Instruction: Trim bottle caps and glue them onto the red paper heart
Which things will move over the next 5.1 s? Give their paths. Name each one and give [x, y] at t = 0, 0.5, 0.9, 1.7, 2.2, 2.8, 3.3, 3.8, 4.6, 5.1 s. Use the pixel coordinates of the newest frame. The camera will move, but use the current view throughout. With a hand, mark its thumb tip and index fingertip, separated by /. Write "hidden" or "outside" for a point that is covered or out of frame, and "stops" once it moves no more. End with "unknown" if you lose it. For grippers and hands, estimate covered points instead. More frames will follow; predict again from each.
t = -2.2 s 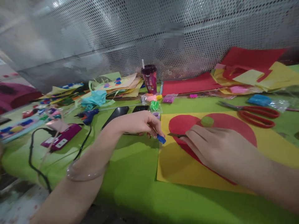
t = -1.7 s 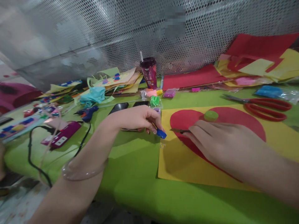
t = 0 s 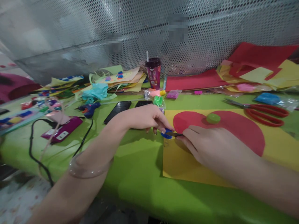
blue bottle cap: [167, 134] [167, 132] [169, 130] [170, 131] [171, 131] [173, 132] [177, 128] [173, 130] stops
purple bottle cap: [162, 110] [162, 110] [162, 110] [162, 110] [162, 110] [162, 110] [162, 110] [162, 110] [187, 124] [193, 128]
green utility knife: [179, 135] [178, 136] [193, 121] [228, 132] [228, 132] [228, 132] [220, 131] [241, 114] [244, 138] [265, 140]
left hand: [157, 129]/[172, 132] [162, 131]/[171, 131] [166, 127]/[173, 126] [171, 127]/[171, 125] [170, 127]/[171, 126] [175, 124]/[177, 120] [179, 120]/[175, 127] [162, 105]/[157, 113] [190, 130]/[193, 121] [203, 138]/[192, 125]
right hand: [192, 140]/[192, 146] [186, 138]/[192, 144] [211, 126]/[204, 128] [155, 169]/[152, 146] outside/[127, 211] outside/[211, 210] [235, 137]/[222, 134] [243, 116]/[241, 112] [238, 124]/[231, 126] [255, 104]/[268, 109]

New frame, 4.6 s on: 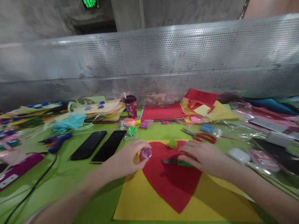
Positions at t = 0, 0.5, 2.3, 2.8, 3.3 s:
purple bottle cap: [146, 154] [148, 158] [146, 160] [145, 158] [146, 161]
green utility knife: [183, 163] [190, 164] stops
red-handled scissors: [201, 136] [200, 135] [178, 169] [179, 170] [180, 171]
left hand: [147, 159]/[152, 150] [154, 166]/[149, 155] [155, 172]/[143, 156] [156, 172]/[142, 155] [157, 175]/[142, 155]
right hand: [181, 151]/[181, 152] [196, 133]/[205, 136] [181, 169]/[182, 179] unknown

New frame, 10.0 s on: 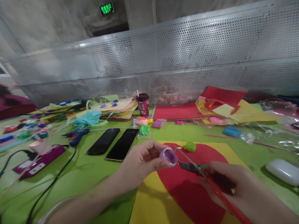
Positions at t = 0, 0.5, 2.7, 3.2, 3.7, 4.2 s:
purple bottle cap: [169, 157] [166, 156] [163, 152] [158, 151] [158, 148] [158, 151]
green utility knife: [202, 169] [202, 169] [202, 169] [213, 165] [236, 170] [236, 170]
red-handled scissors: [204, 174] [203, 174] [220, 144] [224, 148] stops
left hand: [175, 164]/[169, 156] [173, 162]/[166, 153] [167, 147]/[164, 151] [161, 142]/[160, 147] [163, 146]/[161, 148] [163, 147]/[160, 149]
right hand: [200, 182]/[209, 192] [201, 180]/[211, 188] [225, 141]/[222, 145] [215, 174]/[203, 159] [147, 221]/[146, 186] unknown

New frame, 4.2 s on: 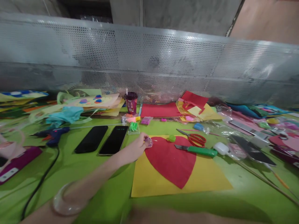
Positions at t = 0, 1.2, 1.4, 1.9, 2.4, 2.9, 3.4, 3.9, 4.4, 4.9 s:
purple bottle cap: [148, 142] [154, 149] [154, 151] [153, 152] [154, 153] [154, 150] [154, 150] [154, 150] [155, 151] [153, 148]
left hand: [153, 139]/[150, 141] [155, 144]/[156, 150] [156, 145]/[156, 150] [156, 148]/[156, 153] [158, 147]/[157, 155] [156, 144]/[156, 148] [156, 145]/[157, 148] [157, 145]/[157, 149] [158, 146]/[157, 149] [156, 142]/[152, 149]

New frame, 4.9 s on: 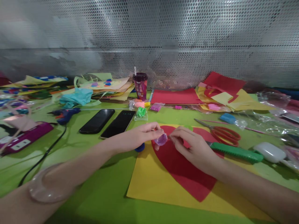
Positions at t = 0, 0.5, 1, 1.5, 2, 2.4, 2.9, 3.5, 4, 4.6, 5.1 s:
purple bottle cap: [161, 139] [163, 143] [162, 145] [164, 145] [163, 143] [163, 142] [163, 145] [161, 143] [160, 144] [167, 136] [164, 135]
left hand: [167, 131]/[160, 140] [170, 135]/[164, 141] [171, 136]/[166, 142] [171, 138]/[165, 143] [171, 135]/[165, 142] [171, 133]/[163, 142] [171, 132]/[167, 143] [169, 128]/[163, 150] [169, 128]/[162, 150] [173, 144]/[168, 133] [169, 139]/[168, 135]
right hand: [174, 138]/[170, 142] [172, 142]/[169, 147] [173, 142]/[172, 149] [173, 142]/[171, 150] [173, 141]/[170, 146] [173, 140]/[170, 143] [170, 141]/[170, 150] [169, 143]/[166, 147] [169, 144]/[168, 148] [172, 140]/[175, 144] [173, 142]/[174, 146]

